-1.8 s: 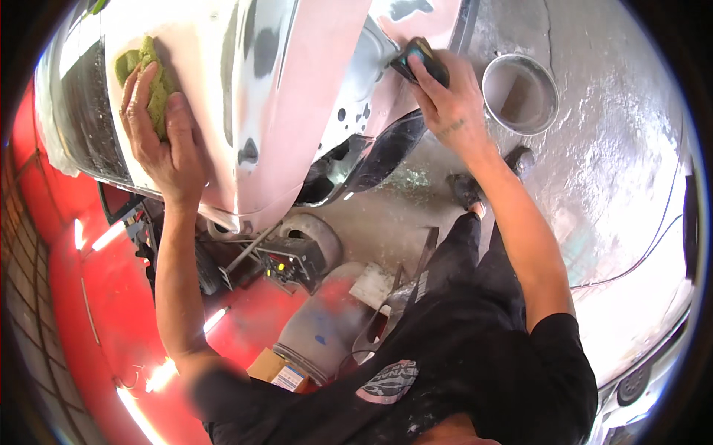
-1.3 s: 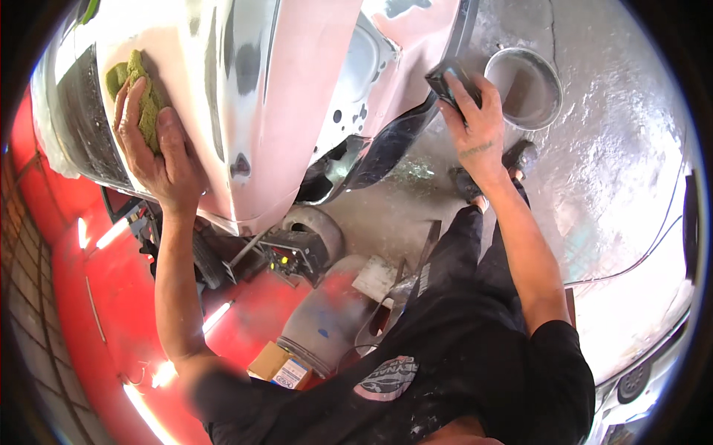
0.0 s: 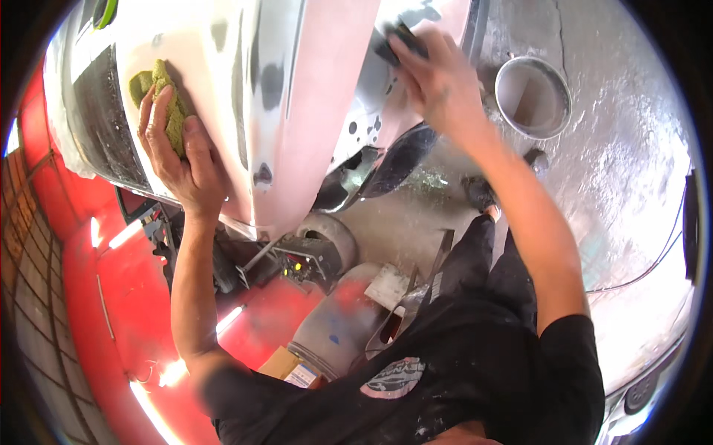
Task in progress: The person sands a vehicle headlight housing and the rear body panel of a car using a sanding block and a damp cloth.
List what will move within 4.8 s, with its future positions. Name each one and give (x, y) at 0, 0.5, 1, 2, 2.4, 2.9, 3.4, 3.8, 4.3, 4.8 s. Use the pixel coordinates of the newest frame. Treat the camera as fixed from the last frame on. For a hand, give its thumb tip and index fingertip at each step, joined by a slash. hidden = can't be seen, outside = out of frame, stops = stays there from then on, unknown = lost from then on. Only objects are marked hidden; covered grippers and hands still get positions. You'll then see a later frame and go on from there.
black sanding block: (402, 44) (476, 32) (411, 36) (406, 37) (416, 46) (419, 52) (412, 45) (412, 41) (418, 54) (416, 52)
left hand: (188, 120)/(169, 87) (188, 115)/(170, 83) (184, 122)/(165, 93) (178, 127)/(159, 98) (176, 125)/(157, 98) unknown
right hand: (405, 73)/(393, 39) (460, 54)/(455, 20) (421, 58)/(398, 32) (426, 58)/(396, 40) (432, 55)/(400, 40) (433, 55)/(398, 43) (430, 59)/(397, 44) (430, 54)/(399, 43) (435, 61)/(401, 52) (437, 57)/(402, 48)

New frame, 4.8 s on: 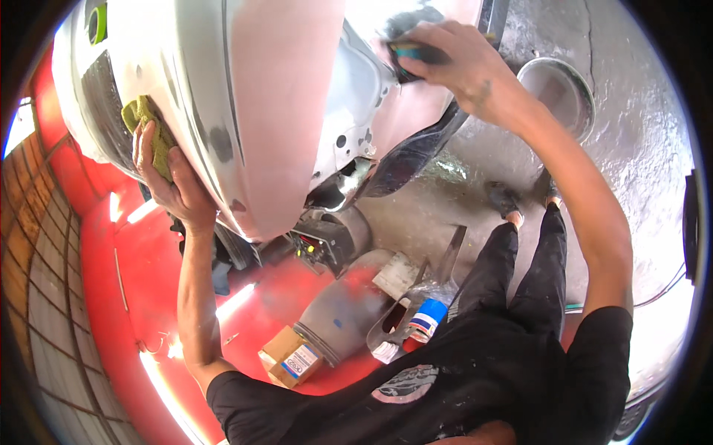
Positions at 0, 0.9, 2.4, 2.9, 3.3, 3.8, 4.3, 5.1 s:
black sanding block: (417, 58) (416, 66) (396, 34) (412, 57) (388, 24) (410, 53) (413, 66) (404, 71)
right hand: (442, 64)/(400, 55) (427, 74)/(396, 55) (422, 64)/(384, 42) (416, 73)/(388, 50) (408, 54)/(383, 34) (428, 62)/(390, 46) (425, 82)/(390, 54) (409, 88)/(386, 56)

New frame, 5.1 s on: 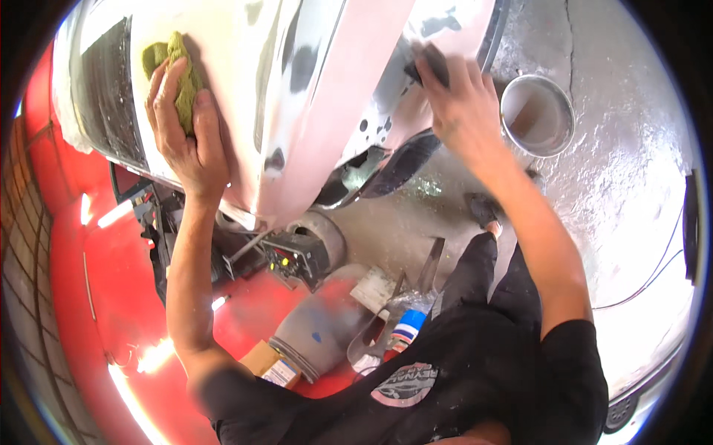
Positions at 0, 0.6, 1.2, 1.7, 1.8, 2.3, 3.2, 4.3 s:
black sanding block: (430, 66) (511, 35) (439, 39) (445, 42) (441, 44) (437, 36) (442, 50) (444, 61)
left hand: (202, 89)/(186, 55) (196, 94)/(181, 61) (186, 102)/(174, 66) (187, 99)/(172, 67) (186, 102)/(170, 70) (188, 98)/(174, 65) stops
right hand: (431, 81)/(417, 49) (496, 49)/(489, 23) (451, 66)/(435, 39) (445, 65)/(436, 38) (444, 70)/(435, 44) (442, 62)/(436, 37) (441, 72)/(435, 45) (440, 80)/(437, 53)

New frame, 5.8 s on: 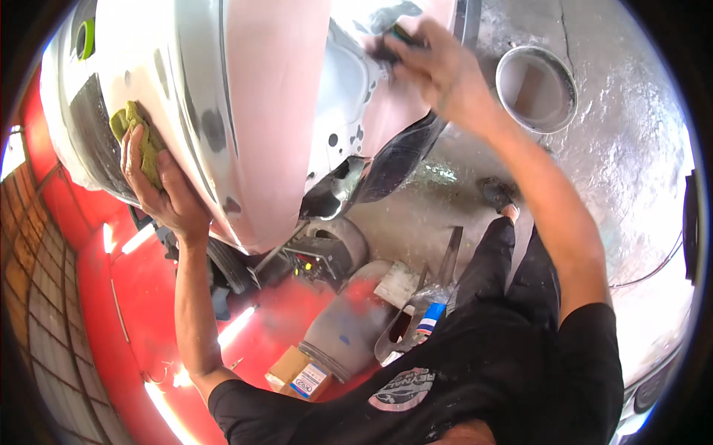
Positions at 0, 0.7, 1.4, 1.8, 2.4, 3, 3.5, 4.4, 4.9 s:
yellow-green cloth: (137, 139) (137, 140) (138, 137) (142, 142) (140, 140) (140, 141) (144, 144) (372, 57) (387, 35)
black sanding block: (397, 44) (407, 56) (393, 32) (404, 61) (405, 57) (399, 55) (428, 13) (605, 253) (610, 251)
left hand: (160, 155)/(141, 128) (160, 155)/(139, 129) (160, 150)/(141, 124) (161, 151)/(142, 125) (163, 152)/(142, 127) (163, 153)/(145, 127) (164, 159)/(152, 134) (413, 71)/(407, 43) (414, 66)/(419, 43)
right hand: (400, 61)/(386, 32) (405, 74)/(396, 50) (402, 63)/(393, 33) (405, 77)/(394, 49) (405, 68)/(395, 39) (405, 73)/(394, 51) (434, 32)/(424, 11) (606, 241)/(609, 237) (610, 238)/(612, 232)

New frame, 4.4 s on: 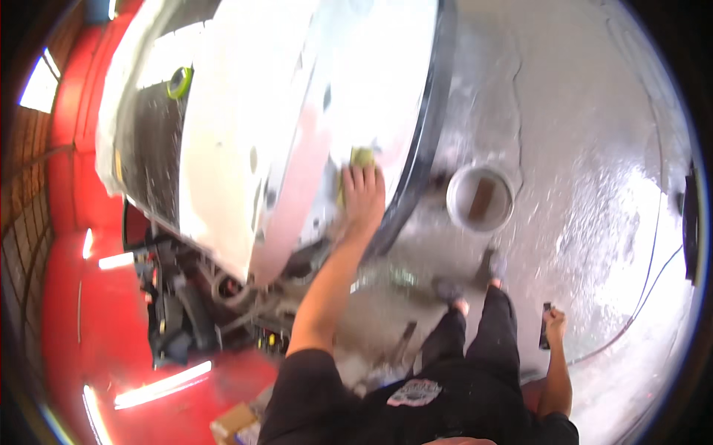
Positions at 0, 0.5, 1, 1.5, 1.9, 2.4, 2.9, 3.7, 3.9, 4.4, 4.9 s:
yellow-green cloth: (356, 170) (369, 156) (352, 183) (360, 204) (367, 206) (404, 96) outside (440, 26) (473, 79) (539, 116) (527, 73)
black sanding block: (547, 326) (551, 323) (556, 320) (589, 332) (656, 263) (659, 179) (659, 123) (594, 19) outside outside outside
left hand: (380, 183)/(380, 163) (382, 179)/(389, 164) (364, 215)/(372, 196) (380, 225)/(383, 208) (386, 208)/(367, 195) (413, 101)/(400, 88) outside (454, 29)/(454, 22) (477, 82)/(468, 76) (525, 114)/(514, 116) (525, 77)/(515, 87)
right hand: (546, 315)/(551, 313) (549, 311)/(553, 307) (557, 309)/(558, 308) (591, 316)/(592, 314) (654, 245)/(652, 247) (653, 163)/(651, 163) (652, 108)/(651, 113) (581, 11)/(581, 13) outside outside outside

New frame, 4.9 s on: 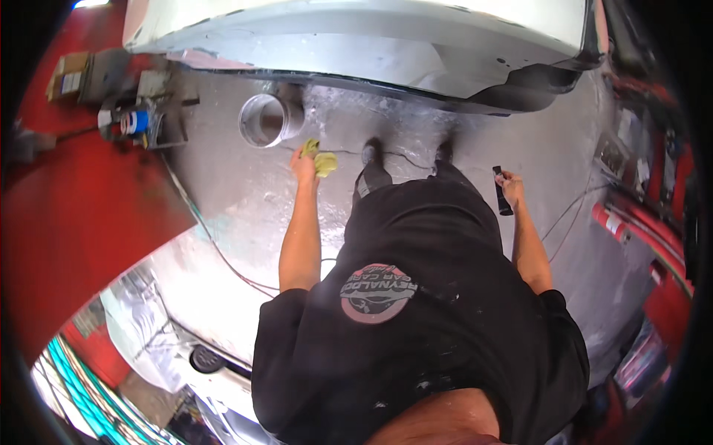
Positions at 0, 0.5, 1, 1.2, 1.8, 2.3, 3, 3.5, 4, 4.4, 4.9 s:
yellow-green cloth: (319, 159) (440, 127) (441, 94) (434, 90) (317, 134) (240, 150) (186, 77) (162, 80) (106, 50) (137, 17) outside
black sanding block: (502, 190) (528, 177) (525, 167) (517, 153) (461, 136) (376, 123) (271, 95) (230, 126) (199, 124) (189, 95) (188, 85)
left hand: (310, 156)/(303, 147) (438, 120)/(416, 87) (444, 106)/(429, 67) (434, 110)/(427, 75) (311, 138)/(309, 122) (234, 152)/(229, 139) (187, 83)/(182, 65) (158, 86)/(163, 76) (109, 49)/(110, 40) (140, 22)/(145, 12) (150, 5)/outside
right hand: (489, 177)/(492, 172) (520, 165)/(521, 160) (518, 156)/(517, 154) (507, 150)/(506, 148) (443, 132)/(444, 128) (359, 123)/(364, 118) (257, 92)/(267, 89) (225, 114)/(241, 111) (196, 113)/(212, 110) (188, 87)/(201, 83) (189, 80)/(198, 79)

